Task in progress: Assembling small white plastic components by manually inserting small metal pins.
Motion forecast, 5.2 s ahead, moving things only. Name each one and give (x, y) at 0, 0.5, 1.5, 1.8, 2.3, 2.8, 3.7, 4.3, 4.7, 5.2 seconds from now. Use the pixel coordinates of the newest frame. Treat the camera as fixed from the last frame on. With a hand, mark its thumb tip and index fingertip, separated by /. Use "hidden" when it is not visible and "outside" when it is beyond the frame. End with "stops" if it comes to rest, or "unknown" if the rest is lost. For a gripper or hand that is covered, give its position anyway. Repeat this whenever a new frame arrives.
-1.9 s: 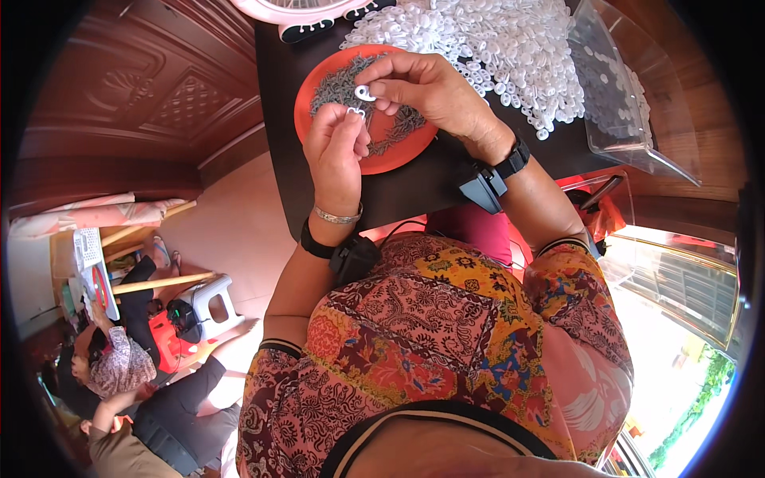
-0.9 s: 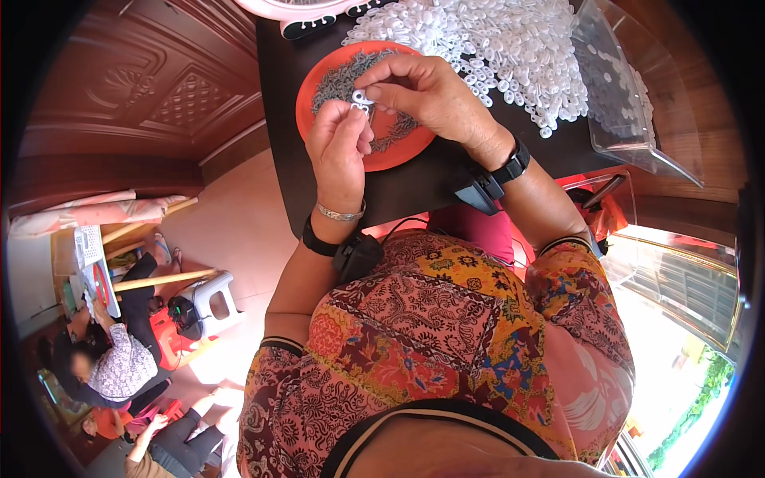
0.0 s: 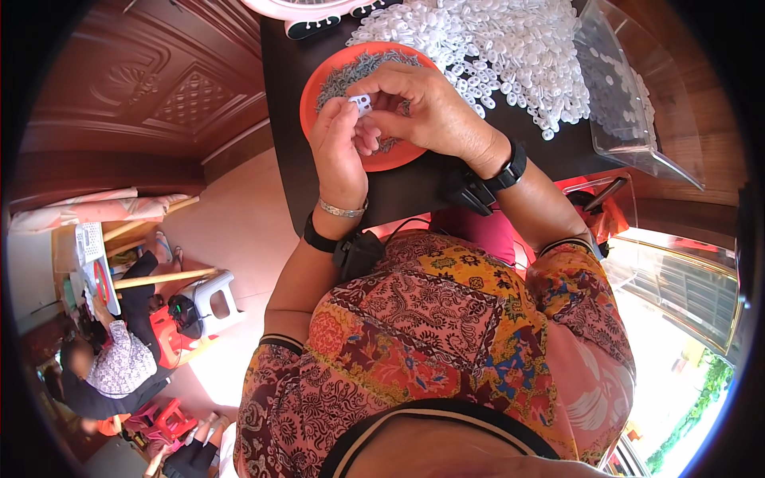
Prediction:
small white plastic insert: hidden hidden hidden hidden hidden hidden (371, 110) (346, 103) (348, 102) (365, 105)
left hand: (347, 105)/(365, 109) (347, 105)/(367, 112) (359, 107)/(379, 117) (354, 109)/(374, 121) (354, 107)/(376, 118) (358, 108)/(378, 118) (359, 106)/(374, 115) (337, 106)/(347, 105) (340, 105)/(350, 105) (361, 106)/(371, 114)
right hand: (370, 118)/(356, 95) (364, 122)/(354, 97) (627, 19)/(644, 8) (508, 46)/(507, 37) (471, 57)/(469, 56) (469, 61)/(470, 60) (383, 107)/(380, 106) (387, 102)/(385, 94) (383, 96)/(392, 91) (374, 91)/(374, 99)

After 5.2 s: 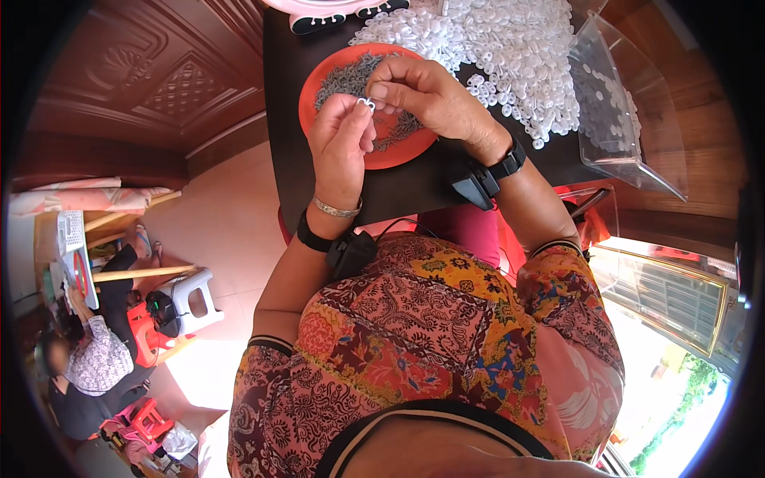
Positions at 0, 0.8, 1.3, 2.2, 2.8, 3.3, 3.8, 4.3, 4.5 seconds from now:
small white plastic insert: (366, 104) (365, 107) (365, 109) (370, 110) (370, 110) (371, 109) (381, 115) (360, 109) (364, 110)
small metal pin: (369, 98) (368, 100) (367, 101) (372, 103) (373, 102) (374, 102) (385, 108) (362, 101) (366, 102)
white oval plastic cap: hidden hidden hidden hidden hidden hidden (391, 78) (373, 92) (374, 88)
right hand: (376, 90)/(375, 99) (373, 103)/(379, 103) (419, 70)/(420, 66) (484, 63)/(482, 60) (477, 61)/(471, 60) (469, 63)/(469, 60) (402, 71)/(389, 66) (386, 92)/(380, 83) (389, 85)/(381, 77)

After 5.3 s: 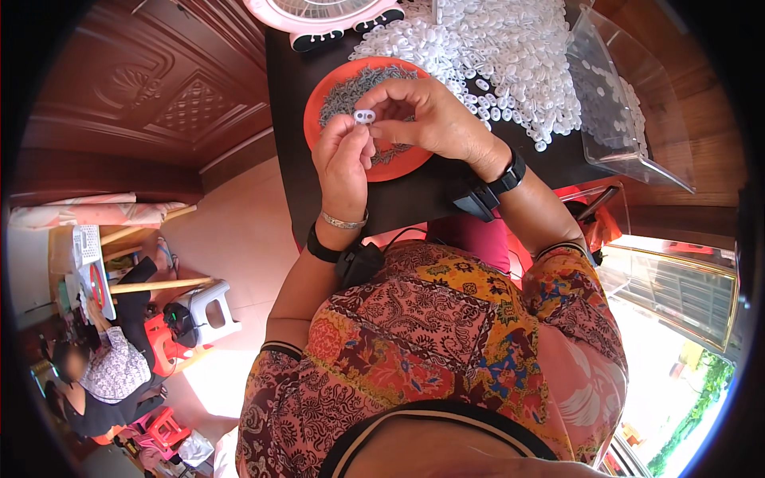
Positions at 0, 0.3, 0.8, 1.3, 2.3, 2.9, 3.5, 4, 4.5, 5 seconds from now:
small white plastic insert: hidden hidden hidden hidden hidden hidden hidden (362, 115) (357, 120) (347, 121)
right hand: (374, 130)/(363, 113) (370, 134)/(360, 110) (367, 139)/(354, 110) (369, 138)/(366, 126) (482, 76)/(482, 70) (467, 72)/(468, 71) (431, 63)/(430, 65) (374, 115)/(371, 114) (368, 123)/(360, 117) (391, 120)/(390, 114)

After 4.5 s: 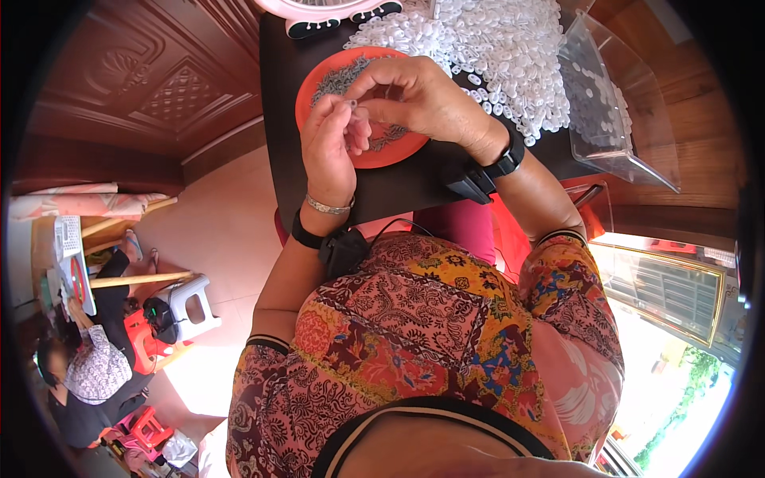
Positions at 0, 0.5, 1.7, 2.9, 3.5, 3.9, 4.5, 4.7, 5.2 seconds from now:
small white plastic insert: (353, 105) (342, 106) (358, 110) (380, 117) (368, 112) (366, 111) (354, 108) (345, 107) (361, 108)
small metal pin: hidden hidden (367, 91) hidden (370, 105) (368, 104) (350, 101) (344, 100) (360, 101)
left hand: (341, 104)/(354, 112) (337, 109)/(347, 113) (357, 113)/(362, 119) (375, 116)/(380, 125) (366, 114)/(369, 126) (363, 113)/(367, 126) (345, 111)/(362, 113) (340, 110)/(355, 113) (357, 112)/(364, 120)
right hand: (363, 108)/(355, 102) (384, 108)/(383, 103) (379, 85)/(369, 85) (380, 110)/(384, 111) (475, 69)/(481, 65) (470, 70)/(469, 67) (366, 88)/(357, 83) (371, 91)/(369, 86) (371, 88)/(364, 83)

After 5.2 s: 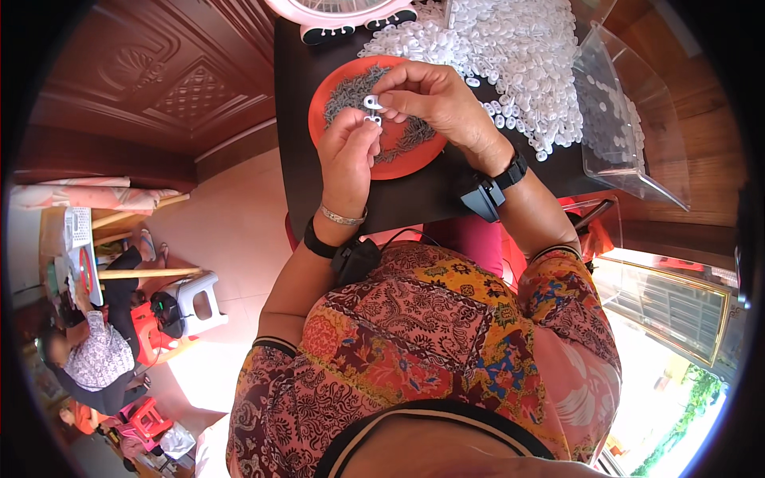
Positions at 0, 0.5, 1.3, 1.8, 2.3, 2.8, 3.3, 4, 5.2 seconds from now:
white oval plastic cap: (372, 103) (369, 113) (370, 119) (371, 122) (368, 127) (378, 118) (383, 124) hidden hidden
left hand: (370, 123)/(376, 132) (368, 124)/(375, 133) (358, 113)/(374, 119) (355, 115)/(370, 127) (356, 118)/(371, 133) (355, 115)/(370, 129) (366, 121)/(373, 129) (355, 215)/(357, 221) (303, 308)/(319, 310)
right hand: (384, 100)/(378, 94) (382, 114)/(371, 105) (373, 141)/(361, 111) (370, 137)/(363, 112) (368, 134)/(368, 127) (371, 139)/(363, 119) (378, 143)/(374, 117) (605, 216)/(609, 214) (532, 229)/(539, 229)

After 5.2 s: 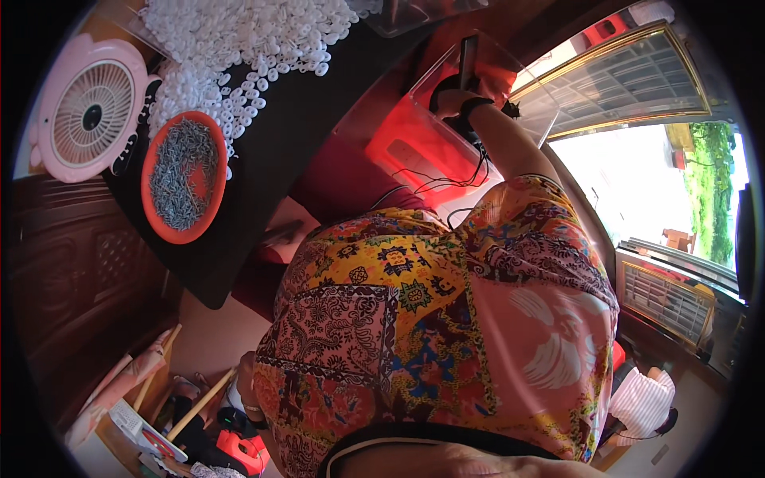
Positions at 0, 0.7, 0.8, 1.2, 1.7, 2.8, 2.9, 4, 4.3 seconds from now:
small white plastic insert: hidden hidden hidden hidden hidden hidden hidden (156, 160) (134, 174)
left hand: (266, 366)/(287, 354) (248, 342)/(271, 333) (249, 347)/(272, 336) (223, 345)/(251, 323) (132, 270)/(164, 250) (122, 186)/(139, 179) (121, 187)/(138, 181) (155, 163)/(168, 166) (133, 177)/(146, 176)
right hand: (439, 120)/(447, 114) (469, 113)/(476, 118) (471, 110)/(478, 117) (468, 115)/(476, 116) (381, 74)/(388, 77) (235, 71)/(230, 72) (236, 72)/(229, 75) (157, 151)/(148, 158) (202, 177)/(189, 177)

